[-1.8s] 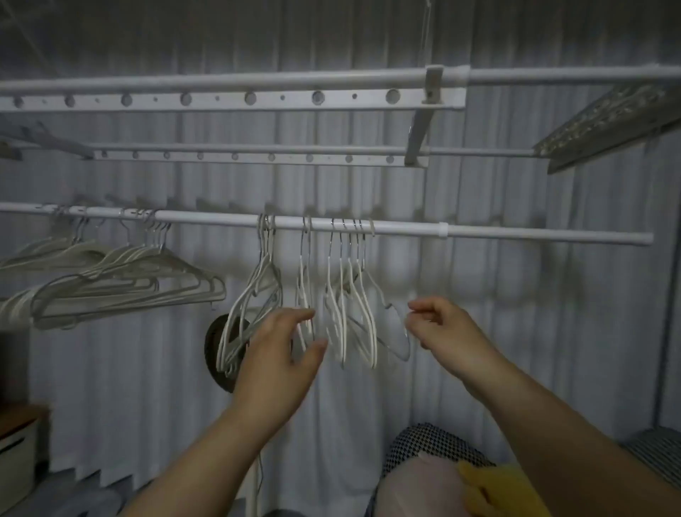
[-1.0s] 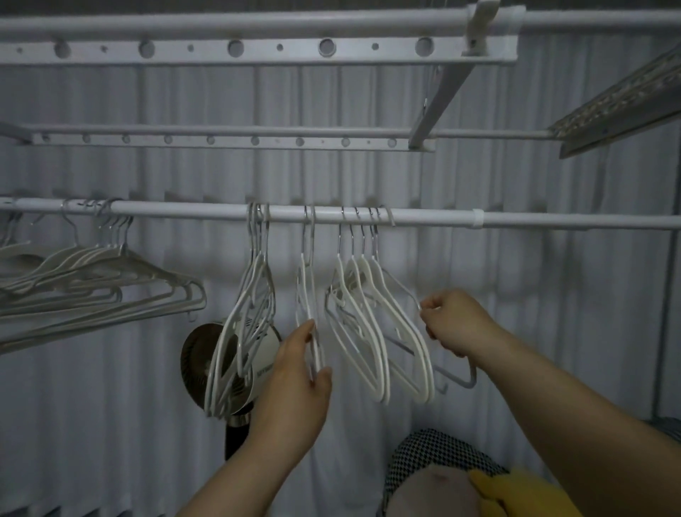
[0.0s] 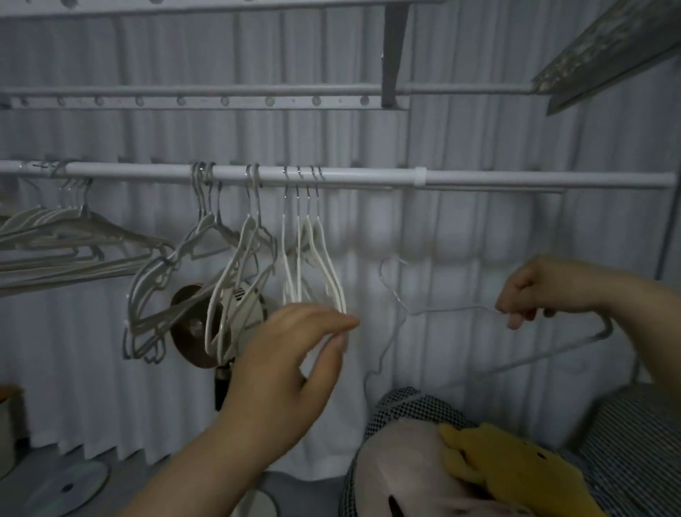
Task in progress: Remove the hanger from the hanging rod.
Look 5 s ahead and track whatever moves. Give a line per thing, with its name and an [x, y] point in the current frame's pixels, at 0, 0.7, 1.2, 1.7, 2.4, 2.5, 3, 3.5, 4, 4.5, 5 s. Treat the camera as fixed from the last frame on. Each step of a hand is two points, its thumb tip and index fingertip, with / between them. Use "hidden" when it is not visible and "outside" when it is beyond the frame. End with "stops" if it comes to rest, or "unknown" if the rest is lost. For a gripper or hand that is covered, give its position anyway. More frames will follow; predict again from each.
grey wire hanger: [452, 343] [468, 422] [433, 338] [387, 277] [401, 285] [403, 291] [410, 283] stops
white plastic hanger with metal hook: [330, 272] [330, 272] [330, 272] [330, 272] [330, 272] [330, 272] [330, 272] [305, 264] [321, 262] [322, 296] [265, 434]
left hand: [356, 322]/[368, 315] [375, 398]/[396, 412] [363, 310]/[387, 320] [382, 227]/[392, 236] [404, 238]/[411, 246] [409, 239]/[414, 251] [335, 271]/[328, 236] [271, 311]/[269, 281] [291, 246]/[287, 249] [295, 280]/[286, 299] [134, 436]/[131, 463]
right hand: [496, 308]/[498, 315] [551, 362]/[564, 362] [487, 238]/[477, 233] [449, 196]/[445, 155] [445, 199]/[438, 157] [446, 200]/[439, 158] [405, 180]/[409, 146] [401, 203]/[404, 164] [407, 200]/[406, 165] [409, 212]/[402, 174] [300, 284]/[309, 307]

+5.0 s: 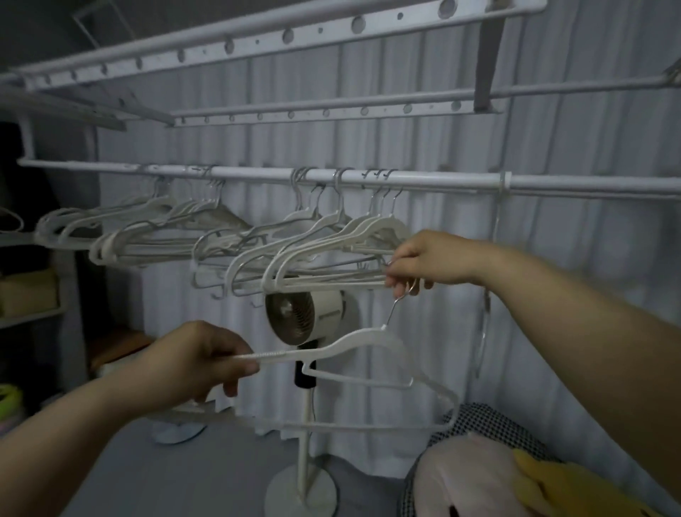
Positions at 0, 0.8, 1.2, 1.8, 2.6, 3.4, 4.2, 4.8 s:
white plastic hanger with metal hook: [346, 378] outside outside [391, 280] [454, 256] [461, 283] stops
white plastic hanger with metal hook: [351, 254] [351, 254] [351, 254] [351, 254] [351, 254] [366, 263] [380, 264] [402, 260]
left hand: [259, 359]/[257, 375] [221, 474]/[220, 495] [303, 455]/[316, 434] [379, 274]/[392, 272] [449, 242]/[449, 246] [357, 253]/[355, 237] [350, 233]/[345, 235] [378, 230]/[371, 236]
right hand: [381, 270]/[388, 289] [287, 310]/[294, 337] [335, 274]/[330, 304] [478, 201]/[488, 168] [492, 201]/[495, 163] [451, 199]/[456, 160] [476, 206]/[469, 166] [482, 204]/[466, 170]

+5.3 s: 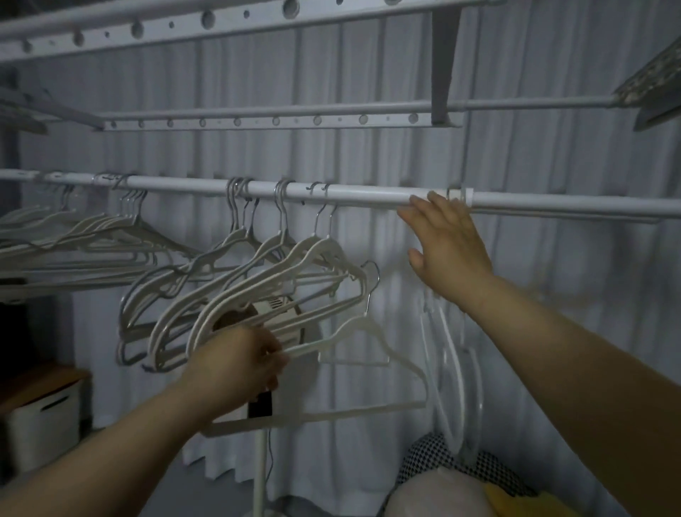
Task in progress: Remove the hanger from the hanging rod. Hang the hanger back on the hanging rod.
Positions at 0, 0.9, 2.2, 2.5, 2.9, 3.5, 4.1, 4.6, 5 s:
white plastic hanger with metal hook: [340, 373] outside outside outside [313, 334] [391, 306] [400, 315] [428, 321] [428, 321]
white plastic hanger with metal hook: [293, 288] [293, 288] [293, 288] [293, 288] [293, 288] [293, 288] [293, 288] [313, 291] [321, 294]
left hand: [289, 346]/[287, 369] outside outside [146, 473]/[210, 433] [298, 328]/[325, 308] [374, 295]/[388, 278] [408, 279]/[404, 273] [298, 279]/[298, 258] [278, 276]/[288, 258]
right hand: [409, 245]/[398, 199] [118, 399]/[101, 441] [209, 428]/[227, 393] [240, 355]/[245, 339] [415, 251]/[404, 231] [449, 223]/[442, 180] [443, 211]/[439, 177] [423, 214]/[419, 186] [442, 218]/[426, 184]

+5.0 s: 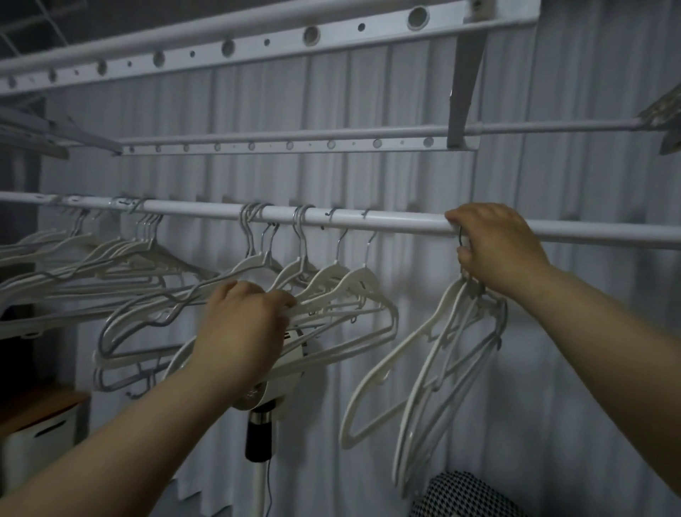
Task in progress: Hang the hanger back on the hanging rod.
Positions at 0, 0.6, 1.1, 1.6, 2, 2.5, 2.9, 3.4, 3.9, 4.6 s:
white plastic hanger with metal hook: [330, 325] [378, 302] [358, 400] outside hidden hidden hidden [219, 512] [374, 337] [412, 350]
left hand: [285, 306]/[296, 286] [327, 276]/[336, 266] [290, 358]/[301, 349] outside outside unknown
right hand: [460, 245]/[443, 209] [484, 260]/[474, 224] [453, 281]/[441, 254] [196, 380]/[214, 349] outside outside [232, 500]/outside [319, 335]/[334, 326] [477, 256]/[482, 223] [469, 262]/[467, 207]

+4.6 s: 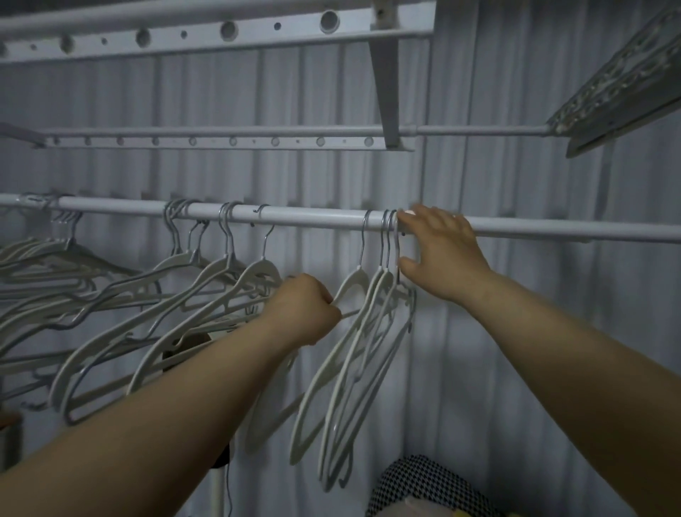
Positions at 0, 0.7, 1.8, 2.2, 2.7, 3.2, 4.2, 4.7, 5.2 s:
white plastic hanger with metal hook: [325, 341] [336, 319] [336, 319] [336, 319] [336, 319] [336, 319] [336, 319] hidden hidden
white plastic hanger with metal hook: [229, 314] [239, 325] [285, 316] [235, 385] outside outside [167, 449] [258, 327] [299, 330]
left hand: [327, 307]/[333, 314] [204, 318]/[206, 306] [232, 305]/[237, 322] [132, 382]/[146, 407] outside outside [140, 426]/[194, 401] [241, 319]/[267, 301] [286, 315]/[304, 312]
right hand: [395, 256]/[394, 204] [358, 246]/[357, 201] [366, 247]/[359, 208] [325, 255]/[320, 216] [115, 396]/[129, 395] outside [239, 328]/[225, 354] [380, 234]/[376, 199] [373, 242]/[370, 199]

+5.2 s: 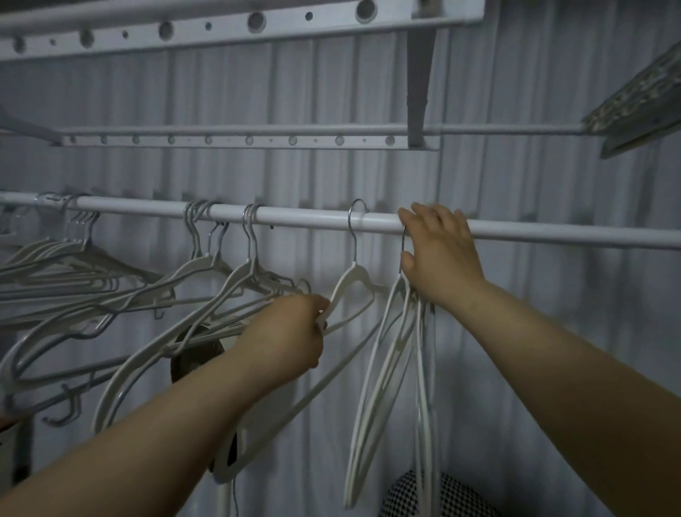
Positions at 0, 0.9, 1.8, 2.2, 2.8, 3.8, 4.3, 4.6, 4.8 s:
white plastic hanger with metal hook: [325, 341] [316, 321] stops
pair of pale wire hangers: [202, 325] [202, 325] [181, 340] [243, 358] [321, 360] [327, 375] stops
grey wire hanger: [128, 318] [128, 318] [115, 320] [140, 312] [208, 303] [107, 492] outside outside outside
left hand: [310, 324]/[328, 321] [232, 286]/[249, 276] [86, 285]/[112, 284] [102, 281]/[123, 280] [178, 268]/[186, 285] outside outside outside outside
right hand: [401, 246]/[398, 201] [360, 228]/[358, 185] [214, 261]/[220, 209] [250, 247]/[255, 197] [306, 256]/[296, 196] [219, 338]/[223, 335] [70, 366]/[29, 370] [38, 385]/outside [61, 358]/[16, 376]

